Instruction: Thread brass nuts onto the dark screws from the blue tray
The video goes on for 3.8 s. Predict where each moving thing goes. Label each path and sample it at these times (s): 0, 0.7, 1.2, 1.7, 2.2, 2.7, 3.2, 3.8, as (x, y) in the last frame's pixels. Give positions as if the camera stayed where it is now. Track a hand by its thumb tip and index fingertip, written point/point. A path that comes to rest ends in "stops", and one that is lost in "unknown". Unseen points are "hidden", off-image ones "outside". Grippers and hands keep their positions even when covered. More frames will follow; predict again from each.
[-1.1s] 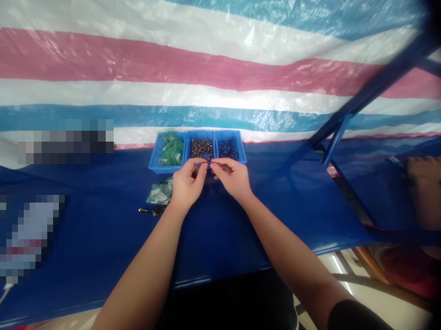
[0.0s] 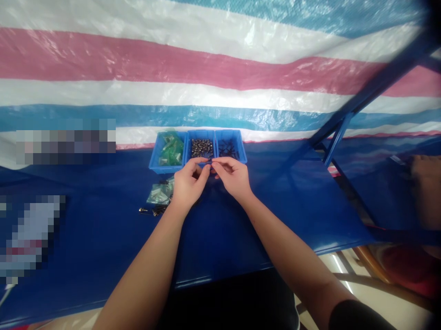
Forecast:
small dark screw: (211, 161) (210, 161) (211, 161) (228, 157) hidden hidden hidden hidden
small brass nut: (209, 161) (208, 161) (209, 161) (204, 162) (198, 161) hidden hidden hidden
dark screw with brass nut: hidden hidden hidden hidden (202, 185) (200, 192) (202, 180) (212, 163)
left hand: (208, 168)/(207, 162) (208, 168)/(206, 161) (208, 168)/(206, 161) (202, 166)/(205, 162) (196, 163)/(200, 160) (196, 163)/(199, 160) (193, 162)/(196, 159) (211, 171)/(209, 164)
right hand: (213, 164)/(212, 162) (213, 164)/(212, 162) (213, 164)/(212, 160) (231, 153)/(231, 153) (206, 188)/(202, 189) (204, 194)/(203, 196) (207, 183)/(206, 182) (212, 165)/(215, 164)

